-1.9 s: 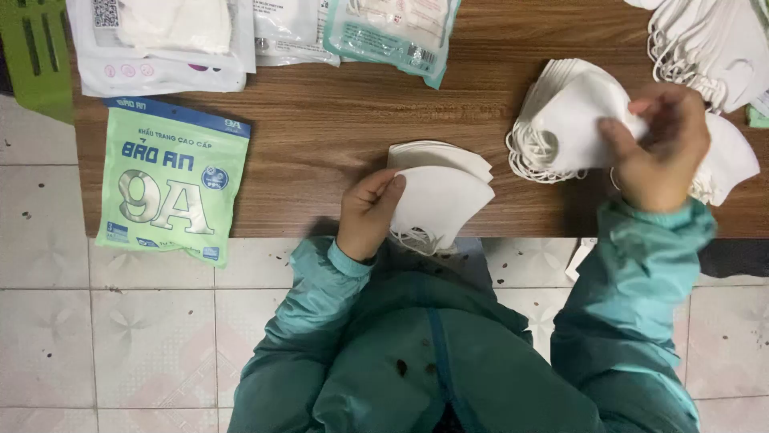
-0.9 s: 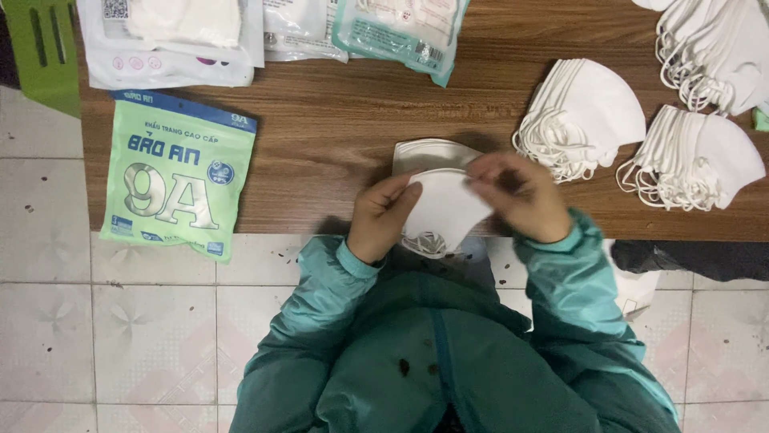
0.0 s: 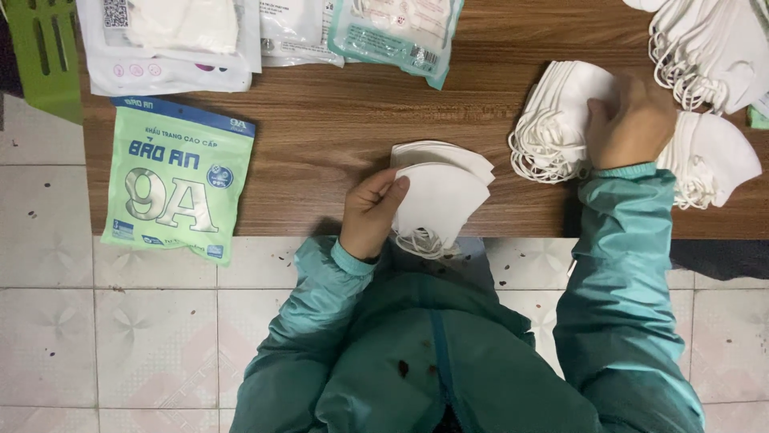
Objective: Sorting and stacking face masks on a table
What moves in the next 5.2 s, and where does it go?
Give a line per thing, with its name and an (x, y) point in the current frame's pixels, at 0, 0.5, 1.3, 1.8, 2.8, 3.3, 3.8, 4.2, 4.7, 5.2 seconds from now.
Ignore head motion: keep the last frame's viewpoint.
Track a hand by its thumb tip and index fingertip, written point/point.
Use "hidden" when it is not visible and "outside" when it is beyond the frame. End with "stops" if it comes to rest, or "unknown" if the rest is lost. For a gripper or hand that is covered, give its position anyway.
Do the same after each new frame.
white face mask: (584, 112) (553, 152) (438, 211) (441, 204) hidden hidden hidden hidden hidden hidden
white face mask: hidden hidden (588, 115) (585, 112) (446, 210) (444, 207) hidden hidden hidden hidden
white face mask: hidden hidden hidden hidden hidden (584, 112) (584, 112) (573, 120) (449, 211) (443, 210)
right hand: (594, 103)/(618, 73) (588, 108)/(602, 109) (437, 178)/(443, 167) (587, 105)/(612, 66) (451, 179)/(454, 168) (472, 158)/(478, 141) (583, 101)/(603, 65) (619, 90)/(619, 94) (447, 174)/(449, 164) (438, 173)/(441, 165)

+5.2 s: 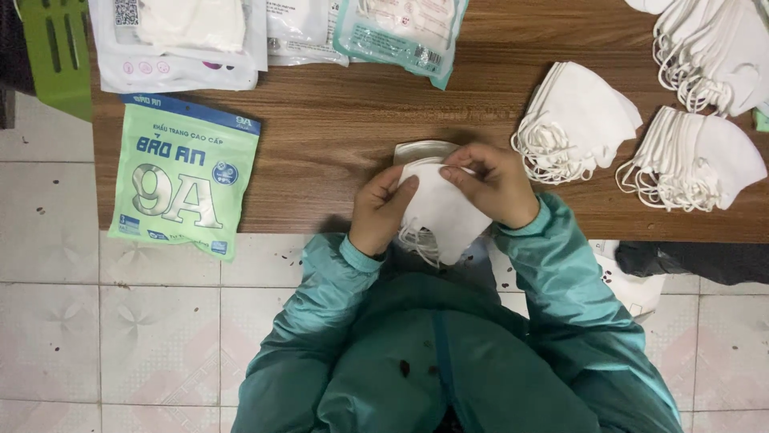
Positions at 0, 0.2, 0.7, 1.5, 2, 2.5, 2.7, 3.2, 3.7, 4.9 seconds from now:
white face mask: hidden (596, 105) (581, 114) (525, 169) (443, 205) (448, 203) hidden hidden hidden hidden
white face mask: hidden hidden hidden hidden hidden (587, 113) (587, 113) (571, 113) (462, 196) (446, 197)
left hand: (419, 179)/(421, 168) (412, 176)/(415, 166) (411, 179)/(413, 165) (408, 174)/(411, 161) (405, 170)/(411, 160) (411, 175)/(411, 159) (412, 178)/(411, 161) (409, 176)/(411, 156) (408, 170)/(416, 158) (410, 165)/(413, 158)
right hand: (440, 172)/(444, 164) (534, 115)/(536, 112) (582, 109)/(607, 74) (546, 131)/(560, 125) (450, 173)/(452, 163) (504, 134)/(509, 127) (576, 97)/(603, 63) (595, 100)/(602, 107) (469, 172)/(474, 157) (583, 92)/(601, 103)

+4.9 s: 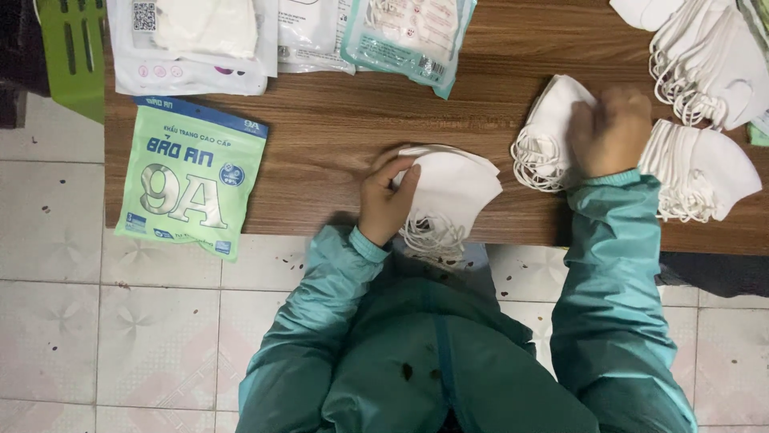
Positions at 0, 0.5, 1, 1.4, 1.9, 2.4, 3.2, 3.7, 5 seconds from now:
stack of white face masks: (447, 201) (438, 211) (456, 216) (459, 217) (454, 209) (448, 206) (452, 214) (448, 206) (444, 212)
white face mask: (570, 123) (484, 210) (460, 214) (462, 215) (456, 206) hidden hidden hidden hidden
white face mask: hidden (581, 125) (581, 125) (581, 125) (570, 123) (538, 169) (458, 214) (450, 205) hidden
white face mask: hidden hidden hidden hidden hidden hidden (589, 134) (577, 132) (457, 213)
left hand: (415, 169)/(418, 163) (422, 177)/(428, 168) (428, 186)/(435, 172) (433, 191)/(440, 173) (414, 180)/(420, 171) (411, 178)/(416, 167) (417, 178)/(426, 169) (408, 179)/(412, 168) (410, 175)/(418, 166)
right hand: (582, 102)/(600, 113) (491, 184)/(490, 171) (462, 188)/(464, 185) (466, 189)/(466, 178) (559, 110)/(584, 73) (555, 141)/(563, 129) (452, 185)/(454, 180) (567, 115)/(563, 106) (458, 179)/(461, 168)

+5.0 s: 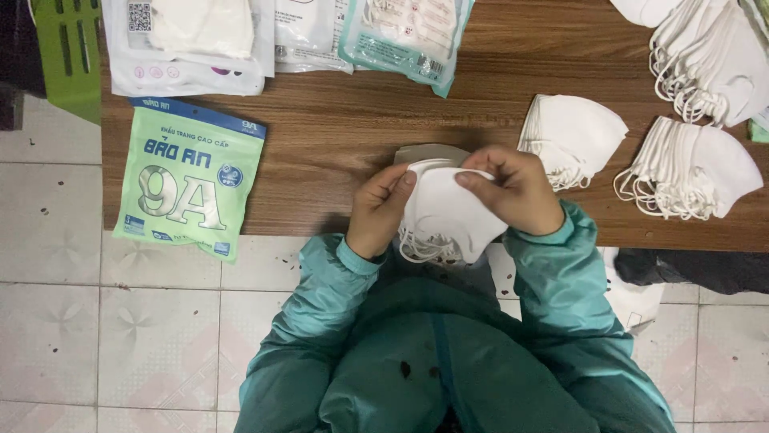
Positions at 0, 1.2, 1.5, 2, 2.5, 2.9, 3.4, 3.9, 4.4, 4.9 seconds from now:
stack of white face masks: (445, 210) (450, 205) (450, 206) (448, 205) (446, 205) (435, 209) (447, 211) (436, 196) (442, 201) (441, 201)
white face mask: (579, 135) (579, 135) (579, 135) (564, 133) (564, 143) (467, 211) (451, 209) (437, 194) (445, 200) hidden
left hand: (410, 174)/(418, 165) (410, 176)/(417, 168) (409, 176)/(415, 166) (409, 177)/(415, 167) (408, 177)/(410, 163) (410, 175)/(415, 166) (423, 179)/(425, 167) (392, 163)/(397, 154) (401, 171)/(408, 162) (402, 171)/(408, 160)
right hand: (459, 178)/(462, 167) (555, 123)/(576, 91) (560, 120)/(575, 89) (559, 123)/(578, 85) (585, 114)/(598, 108) (462, 184)/(462, 176) (445, 180)/(447, 175) (484, 212)/(482, 195) (559, 128)/(579, 81) (592, 108)/(596, 109)

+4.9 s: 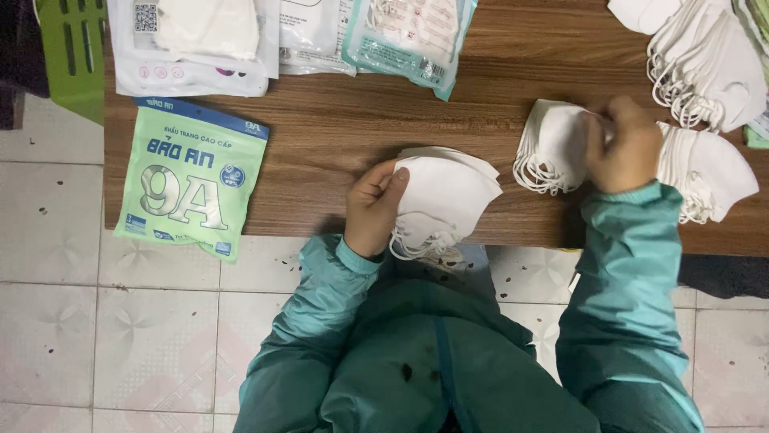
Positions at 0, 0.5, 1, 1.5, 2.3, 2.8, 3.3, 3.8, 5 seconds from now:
stack of white face masks: (442, 203) (438, 209) (443, 210) (366, 181) (455, 193) (453, 190) (439, 191) (441, 197) (454, 193)
stack of white face masks: (452, 154) (452, 154) (452, 154) (438, 202) (581, 124) (570, 123) stops
white face mask: (568, 142) (455, 209) (447, 208) (371, 181) hidden hidden hidden hidden hidden
white face mask: hidden hidden hidden hidden hidden (585, 121) (512, 198) (446, 197) (456, 192)
left hand: (404, 173)/(410, 162) (406, 175)/(411, 164) (416, 178)/(420, 165) (343, 186)/(337, 151) (418, 164)/(423, 154) (419, 166)/(427, 152) (417, 167)/(426, 155) (422, 167)/(429, 156) (423, 169)/(432, 159)
right hand: (591, 113)/(595, 114) (454, 174)/(454, 167) (449, 174)/(450, 165) (429, 197)/(451, 141) (575, 132)/(604, 81) (583, 124)/(607, 85) (534, 167)/(542, 158) (452, 168)/(458, 159) (612, 130)/(620, 129)

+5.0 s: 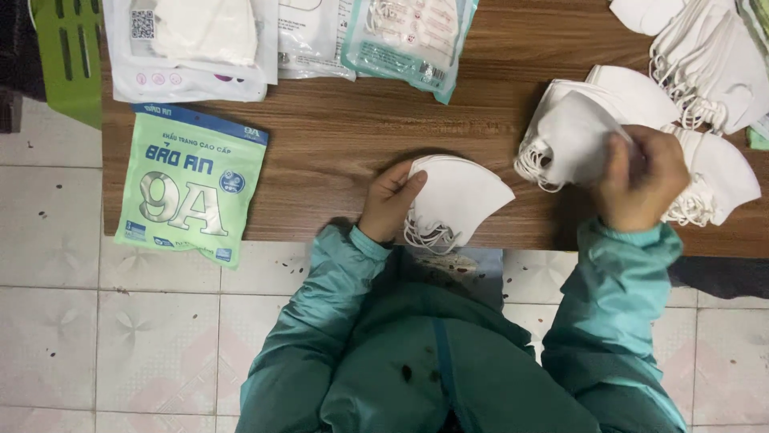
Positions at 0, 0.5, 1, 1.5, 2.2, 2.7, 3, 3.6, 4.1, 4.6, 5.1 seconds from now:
white face mask: (577, 138) (460, 204) (456, 202) hidden hidden hidden hidden hidden hidden hidden hidden
white face mask: hidden (582, 126) (582, 126) (582, 126) (585, 126) (586, 125) (592, 126) (458, 203) stops
right hand: (617, 134)/(625, 133) (482, 185)/(486, 177) (497, 166)/(504, 160) (580, 139)/(609, 122) (583, 138)/(617, 102) (586, 137)/(620, 120) (612, 131)/(625, 140) (475, 191)/(483, 188) (503, 167)/(514, 162) (581, 135)/(623, 96) (594, 128)/(613, 110)

